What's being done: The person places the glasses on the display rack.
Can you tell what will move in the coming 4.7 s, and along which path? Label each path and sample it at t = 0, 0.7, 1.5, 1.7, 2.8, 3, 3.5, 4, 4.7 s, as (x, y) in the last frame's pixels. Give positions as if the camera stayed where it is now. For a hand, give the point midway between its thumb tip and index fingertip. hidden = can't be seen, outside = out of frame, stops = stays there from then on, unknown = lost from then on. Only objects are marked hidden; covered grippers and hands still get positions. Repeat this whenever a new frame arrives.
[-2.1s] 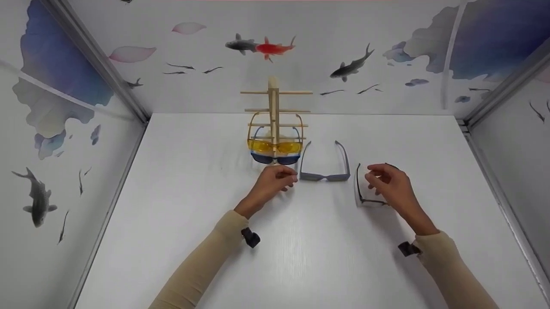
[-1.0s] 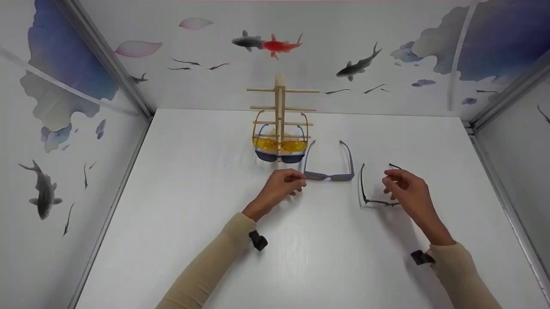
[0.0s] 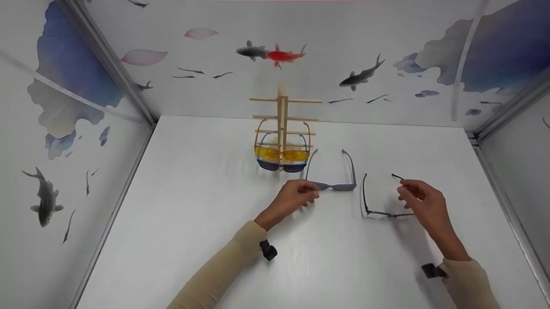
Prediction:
left hand: (322, 192) (327, 194) (332, 197) (334, 198) (355, 206) (357, 206) (364, 206) (368, 207) (371, 208)
right hand: (401, 186) (415, 188) (421, 197) (419, 198) (418, 205) stops

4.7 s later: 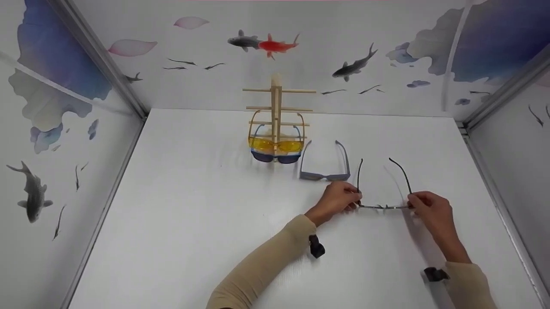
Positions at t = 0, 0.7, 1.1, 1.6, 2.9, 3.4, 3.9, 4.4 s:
black thin-framed eyeglasses: (383, 207) (377, 203) (368, 200) (361, 201) (344, 195) (337, 194) (331, 193) (327, 189)
left hand: (365, 197) (356, 191) (349, 187) (342, 187) (323, 181) (318, 179) (312, 177) (307, 173)
right hand: (410, 196) (407, 193) (398, 191) (392, 192) (375, 188) (369, 186) (364, 185) (360, 181)

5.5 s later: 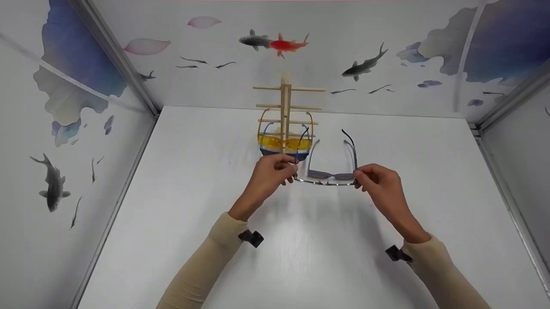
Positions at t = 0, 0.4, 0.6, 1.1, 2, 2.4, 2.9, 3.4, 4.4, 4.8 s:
black thin-framed eyeglasses: (324, 183) (321, 181) (319, 179) (315, 176) (304, 173) (300, 170) (296, 169) (294, 164) (290, 153) (291, 150)
left hand: (302, 166) (299, 163) (297, 161) (292, 158) (281, 156) (277, 155) (273, 153) (270, 148) (268, 135) (268, 131)
right hand: (356, 174) (354, 172) (352, 170) (348, 167) (338, 163) (334, 161) (330, 159) (328, 153) (324, 142) (324, 140)

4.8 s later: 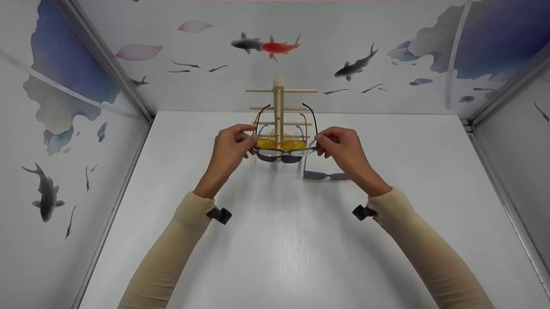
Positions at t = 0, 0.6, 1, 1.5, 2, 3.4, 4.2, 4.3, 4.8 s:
black thin-framed eyeglasses: (285, 152) (284, 144) (280, 140) (279, 133) (279, 130) stops
left hand: (262, 134) (260, 129) (257, 125) (256, 120) (256, 117) (252, 120) (254, 142) (255, 144) (264, 156)
right hand: (318, 140) (316, 134) (311, 129) (310, 123) (310, 122) (319, 129) (330, 142) (331, 144) (338, 154)

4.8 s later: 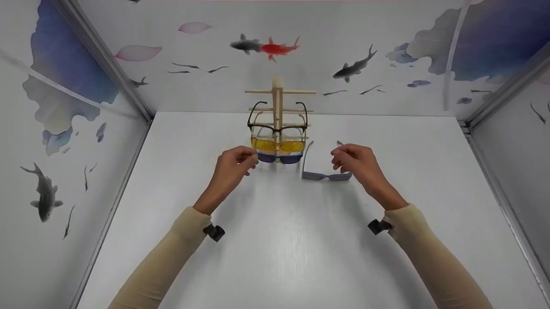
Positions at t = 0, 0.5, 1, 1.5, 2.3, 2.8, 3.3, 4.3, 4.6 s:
left hand: (263, 157) (271, 167) (277, 173) (282, 178) (298, 178) (305, 176) (306, 175) (309, 171) (310, 171)
right hand: (336, 155) (342, 162) (345, 168) (347, 172) (356, 176) (361, 175) (357, 175) stops

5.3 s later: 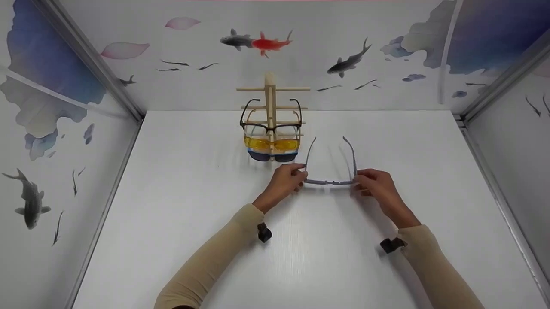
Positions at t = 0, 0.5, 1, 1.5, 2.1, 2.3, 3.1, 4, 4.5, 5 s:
gray-blue thick-framed sunglasses: (330, 183) (330, 183) (331, 182) (331, 181) (331, 177) (331, 178) (332, 175) (326, 168) (322, 164) (318, 160)
left hand: (311, 170) (310, 169) (311, 168) (311, 166) (311, 163) (311, 163) (309, 160) (304, 152) (298, 147) (293, 143)
right hand: (357, 176) (359, 175) (361, 174) (362, 173) (363, 169) (363, 168) (364, 167) (360, 161) (357, 156) (353, 153)

